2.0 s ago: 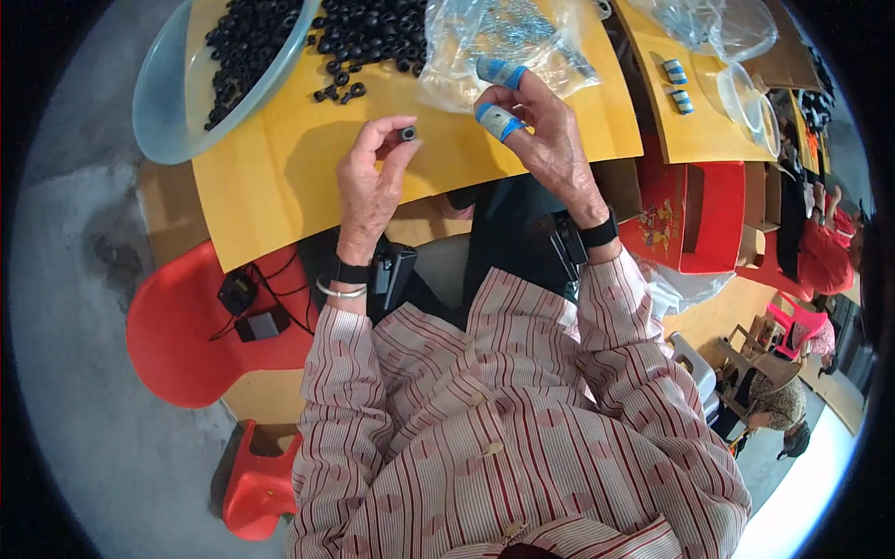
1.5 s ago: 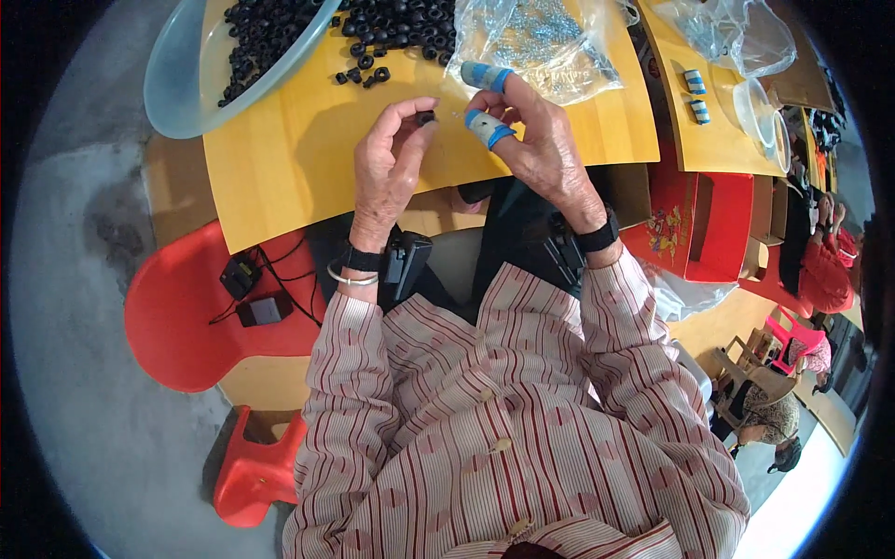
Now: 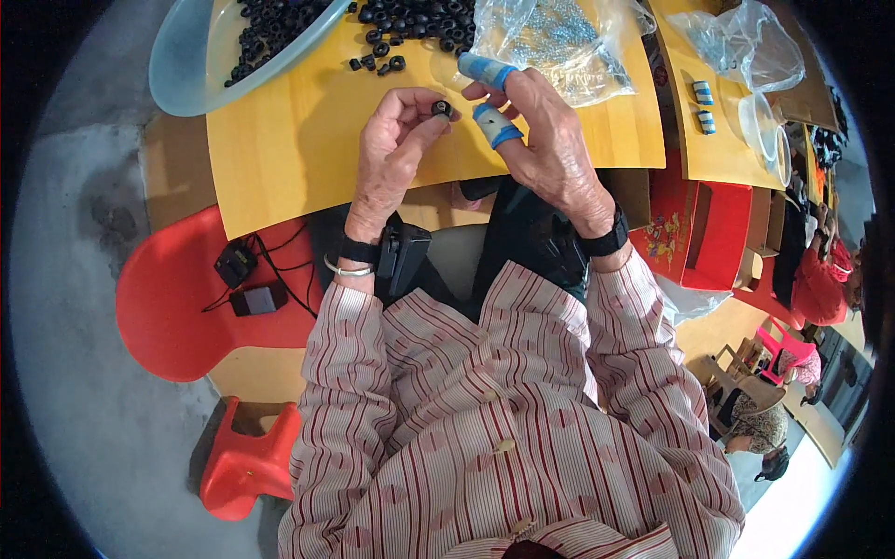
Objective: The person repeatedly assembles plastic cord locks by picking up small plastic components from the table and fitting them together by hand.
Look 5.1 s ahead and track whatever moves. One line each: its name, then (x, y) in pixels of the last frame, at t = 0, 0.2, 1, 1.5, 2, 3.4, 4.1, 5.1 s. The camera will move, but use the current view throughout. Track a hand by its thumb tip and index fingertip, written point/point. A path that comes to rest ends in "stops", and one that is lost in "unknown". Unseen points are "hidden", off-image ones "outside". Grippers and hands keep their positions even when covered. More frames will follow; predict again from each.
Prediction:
black cord lock barrel: (441, 109) (442, 109) (410, 101) (372, 107) (372, 109) (357, 109) (368, 107) (369, 107)
left hand: (442, 120)/(439, 99) (444, 119)/(440, 98) (421, 112)/(410, 98) (382, 113)/(365, 102) (383, 115)/(365, 104) (365, 114)/(351, 105) (374, 110)/(360, 101) (375, 108)/(363, 102)
right hand: (487, 119)/(480, 85) (483, 135)/(458, 89) (453, 94)/(442, 58) (419, 79)/(395, 56) (412, 82)/(392, 67) (438, 124)/(417, 105) (415, 128)/(413, 105) (423, 140)/(408, 118)

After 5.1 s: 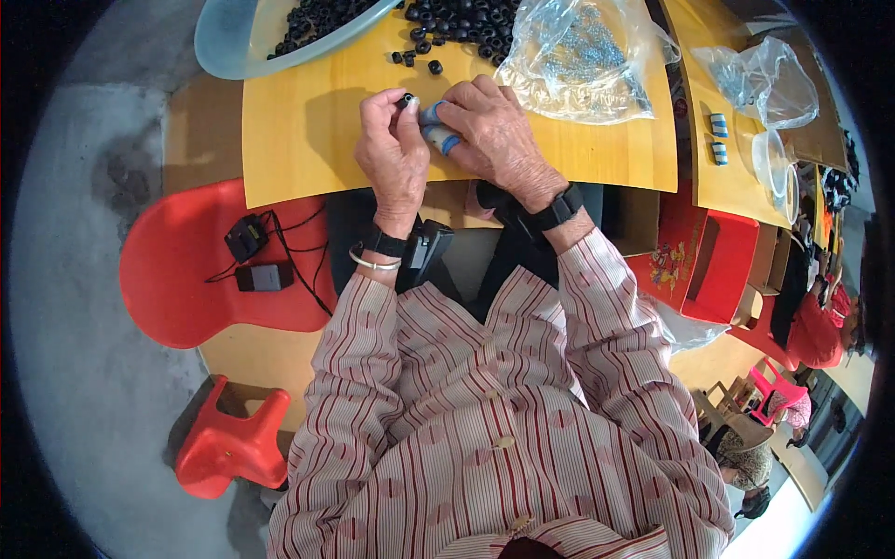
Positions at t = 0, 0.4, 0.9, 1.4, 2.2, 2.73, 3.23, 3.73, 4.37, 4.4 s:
black cord lock barrel: (404, 101) (415, 102) (410, 102) (411, 102) (450, 138) (479, 180) (503, 202) (506, 209) (510, 216) (510, 216)
black cord lock plunger: hidden hidden (426, 120) (427, 123) (466, 164) (510, 201) (524, 208) (521, 209) (523, 216) (523, 216)
left hand: (410, 103)/(399, 95) (420, 106)/(408, 95) (417, 107)/(407, 92) (415, 108)/(405, 95) (457, 145)/(444, 128) (487, 194)/(480, 167) (499, 213)/(501, 190) (499, 217)/(504, 197) (500, 222)/(508, 204) (501, 223)/(510, 205)
right hand: (451, 140)/(440, 117) (449, 137)/(455, 117) (444, 138)/(445, 110) (452, 145)/(447, 115) (489, 188)/(494, 165) (520, 223)/(536, 202) (543, 230)/(554, 205) stops

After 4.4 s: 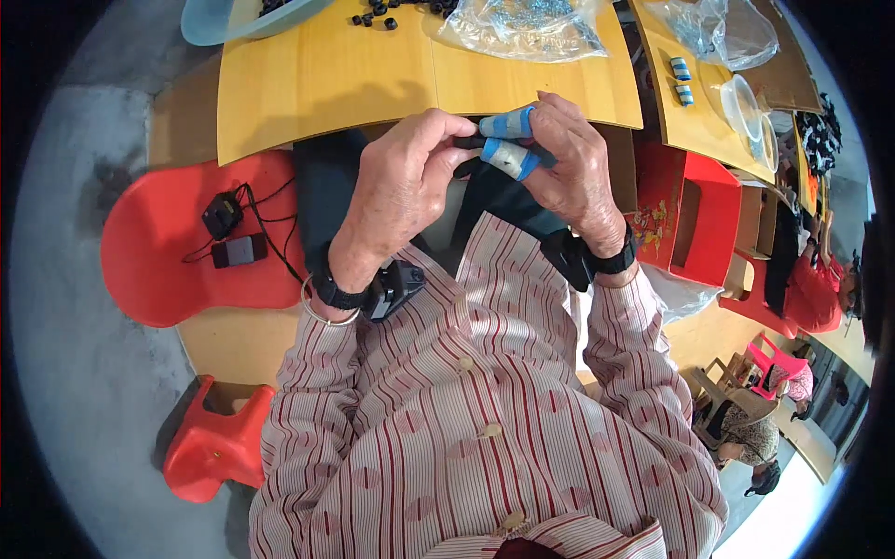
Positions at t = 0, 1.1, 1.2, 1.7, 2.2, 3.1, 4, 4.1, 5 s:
black cord lock barrel: (463, 141) (452, 147) (451, 146) hidden hidden (450, 185) (447, 191) (451, 190) (455, 193)
black cord lock plunger: (477, 141) hidden hidden hidden hidden (453, 199) stops
left hand: (455, 150)/(461, 128) (446, 161)/(448, 142) (446, 161)/(446, 143) (457, 173)/(460, 152) (462, 186)/(467, 170) (453, 266)/(438, 145) (499, 233)/(471, 153) (497, 224)/(473, 155) (508, 235)/(474, 155)
right hand: (501, 158)/(507, 131) (476, 158)/(477, 130) (479, 158)/(475, 133) (477, 187)/(446, 171) (460, 206)/(462, 188) (441, 229)/(451, 176) (448, 229)/(463, 188) (449, 233)/(464, 191) (451, 238)/(470, 195)

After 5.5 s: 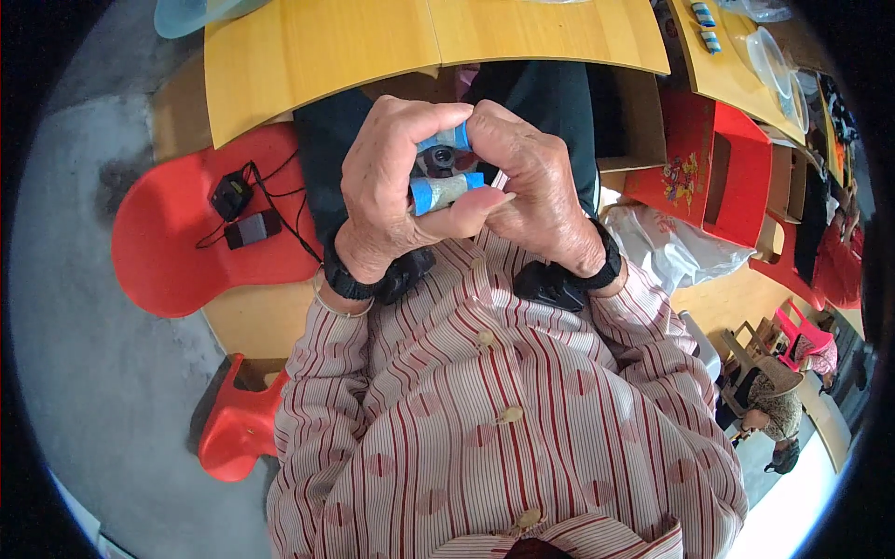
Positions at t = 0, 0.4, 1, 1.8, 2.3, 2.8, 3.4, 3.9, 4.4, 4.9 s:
black cord lock barrel: (442, 158) (433, 172) (439, 160) (563, 109) hidden hidden hidden hidden hidden hidden
black cord lock barrel: outside outside outside outside outside outside (385, 6) (321, 25) stops
left hand: (511, 204)/(463, 116) (501, 176)/(462, 115) (470, 163)/(448, 102) (376, 73)/(380, 58) (372, 58)/(374, 51) (363, 6)/outside (392, 13)/outside (333, 23)/(319, 20) (343, 20)/(328, 19) (342, 23)/(326, 19)
right hand: (442, 197)/(463, 160) (441, 195)/(462, 169) (434, 193)/(456, 156) (540, 128)/(560, 99) (636, 132)/(648, 120) (654, 126)/(661, 122) (601, 55)/(604, 37) outside outside (441, 19)/outside

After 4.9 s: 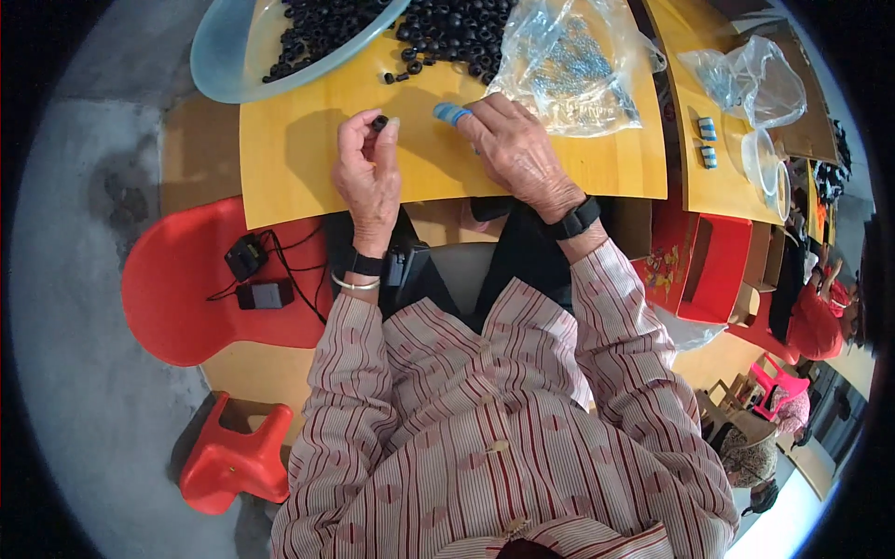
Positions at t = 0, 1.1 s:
right hand: (480, 137)/(458, 110) (467, 142)/(474, 125)

